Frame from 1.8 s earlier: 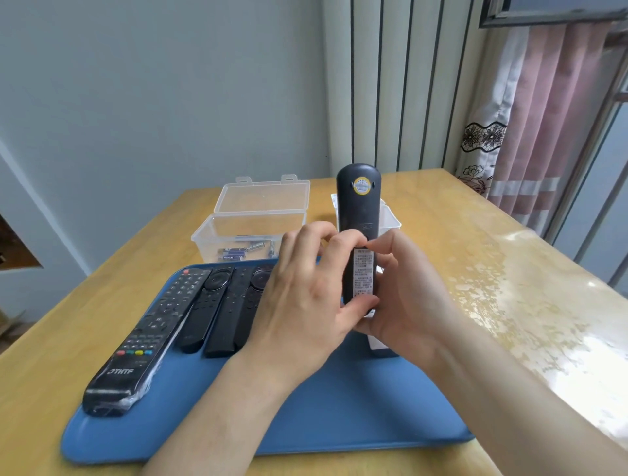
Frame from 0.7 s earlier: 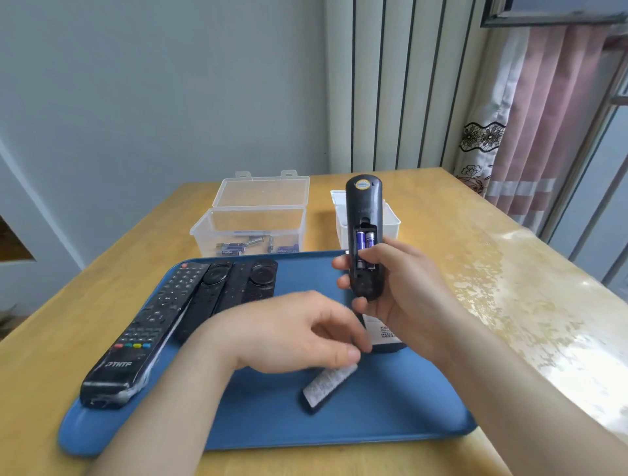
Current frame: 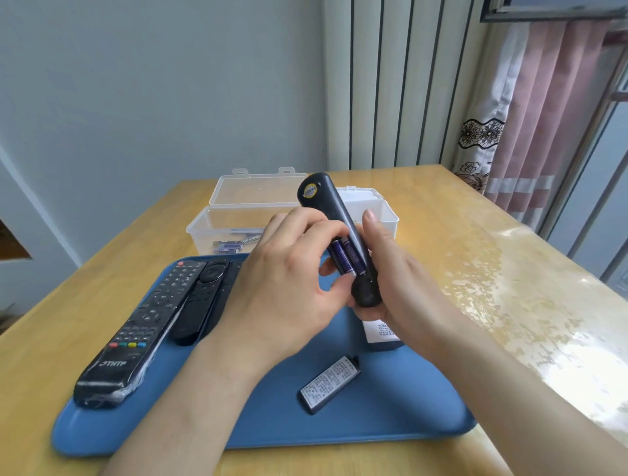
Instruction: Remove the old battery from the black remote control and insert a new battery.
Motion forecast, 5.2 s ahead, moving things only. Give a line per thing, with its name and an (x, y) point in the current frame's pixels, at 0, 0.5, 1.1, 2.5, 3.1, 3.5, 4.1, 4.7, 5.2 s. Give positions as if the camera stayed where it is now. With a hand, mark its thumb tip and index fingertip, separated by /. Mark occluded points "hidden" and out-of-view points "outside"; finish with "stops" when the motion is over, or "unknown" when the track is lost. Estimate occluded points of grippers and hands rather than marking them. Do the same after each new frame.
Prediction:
black-backed remote with silver face and round sticker: (339, 238) (338, 242) (337, 240) (332, 249) (320, 256) (332, 237) (354, 230) (365, 237) (349, 231)
purple battery: (353, 255) (348, 257) (349, 254) hidden (302, 248) (301, 252) (299, 257) (317, 263) (322, 257)
purple battery: (341, 257) (339, 260) (340, 258) hidden (320, 273) (332, 252) (346, 265) (359, 275) (343, 266)
left hand: (348, 271)/(342, 233) (343, 269)/(337, 243) (356, 273)/(348, 223) (359, 258)/(349, 262) (292, 195)/(318, 240) (305, 235)/(320, 239) (339, 248)/(349, 234) (352, 261)/(360, 239) (356, 266)/(341, 245)
right hand: (364, 211)/(322, 255) (344, 222)/(325, 254) (368, 215)/(310, 237) (364, 220)/(314, 260) (338, 236)/(298, 260) (331, 255)/(315, 230) (341, 251)/(327, 260) (362, 260)/(335, 251) (341, 259)/(321, 258)

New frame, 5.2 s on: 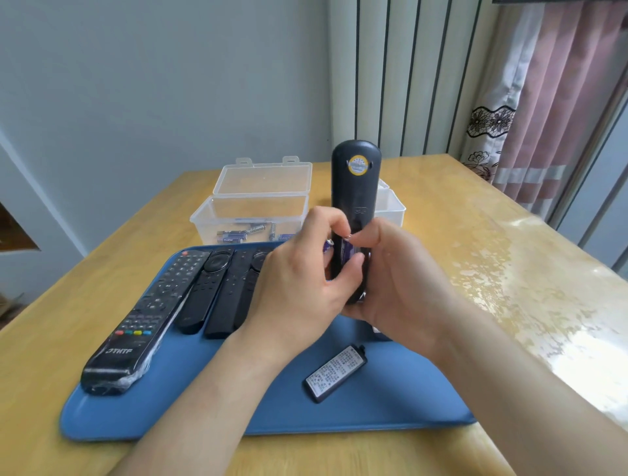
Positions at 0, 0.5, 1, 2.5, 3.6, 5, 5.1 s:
black-backed remote with silver face and round sticker: (354, 220) (340, 251) (331, 324) (333, 306) (333, 306) (387, 240) (391, 240)
purple battery: (328, 245) (284, 255) hidden hidden hidden hidden hidden
purple battery: (349, 254) (296, 241) hidden hidden hidden hidden hidden
left hand: (362, 255)/(347, 232) (289, 233)/(303, 222) (315, 259)/(329, 269) (224, 212)/(241, 221) (288, 238)/(308, 250) (377, 264)/(365, 236) (386, 271)/(378, 241)
right hand: (347, 248)/(326, 246) (338, 244)/(327, 231) (324, 274)/(337, 290) (266, 218)/(264, 213) (317, 269)/(331, 271) (359, 235)/(350, 234) (364, 232)/(362, 234)

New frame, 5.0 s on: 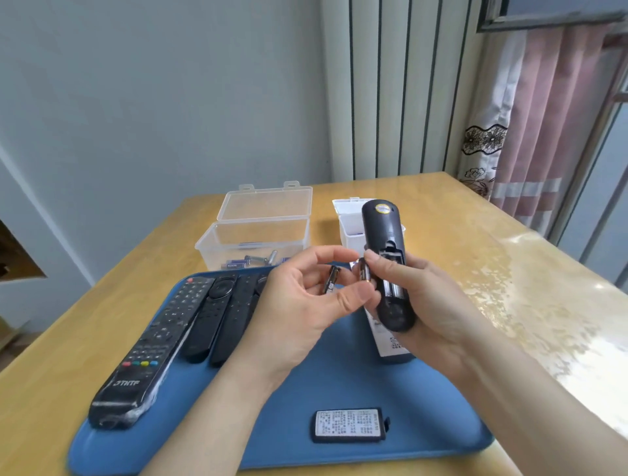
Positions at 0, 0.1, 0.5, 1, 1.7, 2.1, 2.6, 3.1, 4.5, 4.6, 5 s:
black-backed remote with silver face and round sticker: (388, 263) (392, 263) (377, 269) (368, 267) (350, 282) (369, 274) (378, 268) (371, 265) (373, 260) (379, 260) (373, 269)
black and gold battery: (363, 272) (366, 277) (364, 267) (374, 282) (359, 303) (379, 287) (388, 278) (381, 283) (377, 273) (384, 270) (382, 289)
black and gold battery: (331, 281) (329, 283) hidden hidden (310, 280) (312, 263) (338, 269) (348, 284) (367, 272) (374, 270) (370, 284)
left hand: (377, 290)/(365, 262) (386, 297)/(378, 267) (361, 275)/(365, 253) (377, 298)/(378, 275) (350, 287)/(342, 270) (326, 268)/(322, 250) (339, 273)/(339, 250) (349, 259)/(349, 252) (348, 293)/(365, 270) (365, 317)/(356, 308) (367, 432)/(385, 403)
right hand: (359, 261)/(351, 259) (364, 258)/(362, 259) (387, 233)/(348, 253) (388, 231)/(336, 251) (340, 286)/(314, 278) (360, 278)/(341, 257) (347, 281)/(346, 259) (376, 237)/(343, 247) (362, 280)/(347, 255) (368, 278)/(355, 248) (367, 286)/(352, 262)

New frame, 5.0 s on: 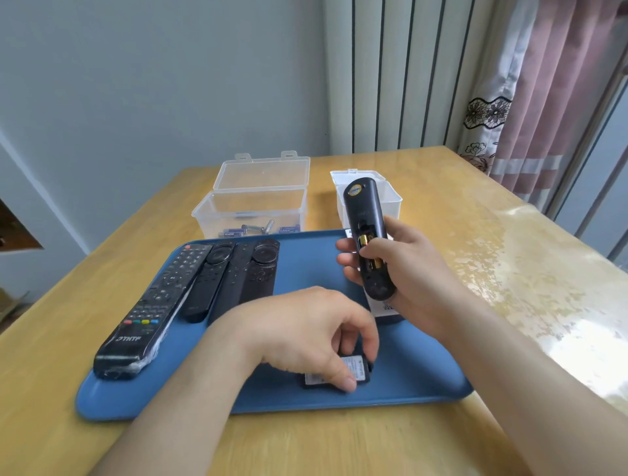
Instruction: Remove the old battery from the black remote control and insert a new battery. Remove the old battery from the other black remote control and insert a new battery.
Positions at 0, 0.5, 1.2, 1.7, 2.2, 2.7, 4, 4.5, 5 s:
black-backed remote with silver face and round sticker: (369, 238) (351, 239) (350, 238) (363, 226) (336, 229) (332, 273) hidden hidden hidden
small black battery cover with white label: (336, 371) (334, 248) (349, 255) (361, 246) hidden hidden hidden hidden hidden
black and gold battery: (377, 254) (359, 258) hidden hidden hidden hidden hidden hidden hidden
black and gold battery: (365, 249) (351, 260) hidden hidden hidden hidden hidden hidden hidden
slim black remote with round pad: (259, 278) (259, 278) (259, 278) (259, 278) (259, 278) (259, 278) (310, 221) (332, 229) (323, 229)
long black battery cover: hidden hidden hidden hidden hidden hidden (324, 241) (343, 255) (336, 256)
left hand: (358, 384)/(375, 358) (343, 234)/(333, 208) (371, 251)/(357, 219) (380, 261)/(373, 229) (339, 250)/(355, 242) (342, 278)/(333, 271) (314, 236)/(317, 209) (330, 202)/(336, 226) (329, 225)/(328, 223)
right hand: (362, 251)/(348, 228) (356, 212)/(325, 221) (353, 220)/(329, 224) (373, 209)/(340, 213) (334, 236)/(325, 200) (339, 312)/(353, 262) (329, 225)/(314, 211) (334, 222)/(314, 232) (321, 239)/(312, 233)

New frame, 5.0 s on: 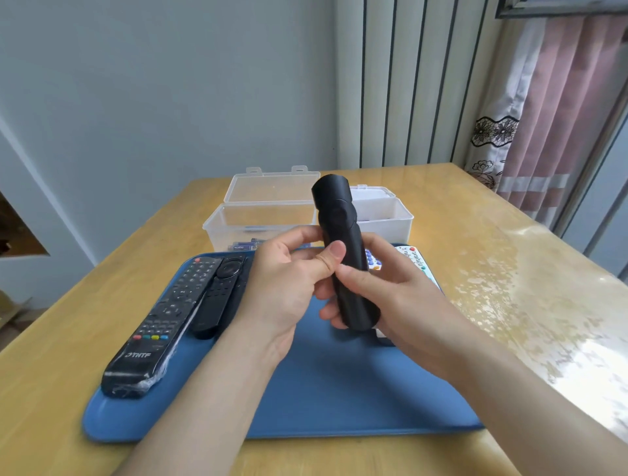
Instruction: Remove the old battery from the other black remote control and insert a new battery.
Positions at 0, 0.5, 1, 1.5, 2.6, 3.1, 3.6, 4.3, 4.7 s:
slim black remote with round pad: (345, 252) (340, 259) (359, 261) (348, 274) (322, 266) (323, 269) (325, 275) (331, 283) (356, 278)
long black battery cover: (351, 276) (348, 278) (362, 284) (352, 296) (315, 254) (313, 251) (315, 261) (338, 284) (351, 298)
left hand: (345, 244)/(343, 241) (343, 233)/(344, 243) (357, 243)/(374, 234) (339, 226)/(360, 241) (305, 223)/(297, 201) (301, 223)/(290, 195) (334, 279)/(307, 201) (298, 271)/(323, 261) (350, 237)/(360, 270)
right hand: (338, 259)/(328, 252) (338, 260)/(326, 252) (365, 237)/(331, 252) (347, 238)/(313, 256) (329, 272)/(317, 269) (334, 276)/(310, 266) (350, 283)/(305, 278) (348, 293)/(322, 292) (352, 236)/(334, 246)

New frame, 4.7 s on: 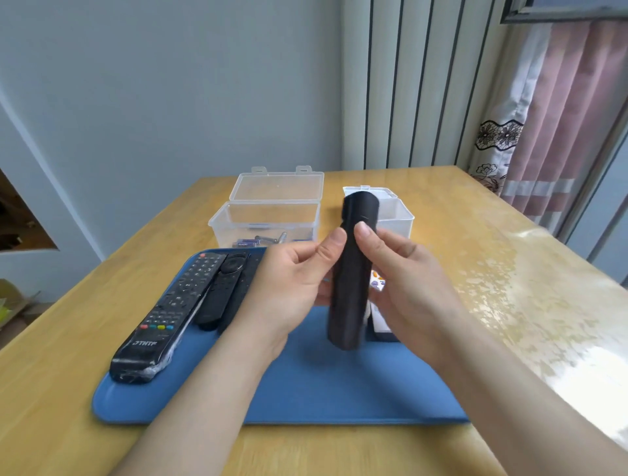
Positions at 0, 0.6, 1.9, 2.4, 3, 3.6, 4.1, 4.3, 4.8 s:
slim black remote with round pad: (352, 270) (328, 286) (304, 268) (306, 277) (347, 264) (372, 248) (360, 221) (363, 231) (365, 235)
long black battery cover: (349, 292) (324, 315) (307, 296) (307, 307) (346, 288) (324, 377) (336, 369) stops
left hand: (349, 233)/(359, 265) (316, 248)/(341, 268) (295, 241)/(315, 244) (293, 246)/(314, 240) (379, 339)/(363, 242) (310, 317)/(329, 337) (360, 267)/(373, 229) (360, 277)/(371, 237) (354, 286)/(358, 259)
right hand: (351, 232)/(334, 242) (339, 255)/(304, 265) (308, 279)/(280, 316) (296, 306)/(280, 317) (362, 254)/(331, 256) (374, 259)/(354, 255) (366, 239)/(337, 229) (369, 245)/(339, 240) (371, 252)/(343, 244)

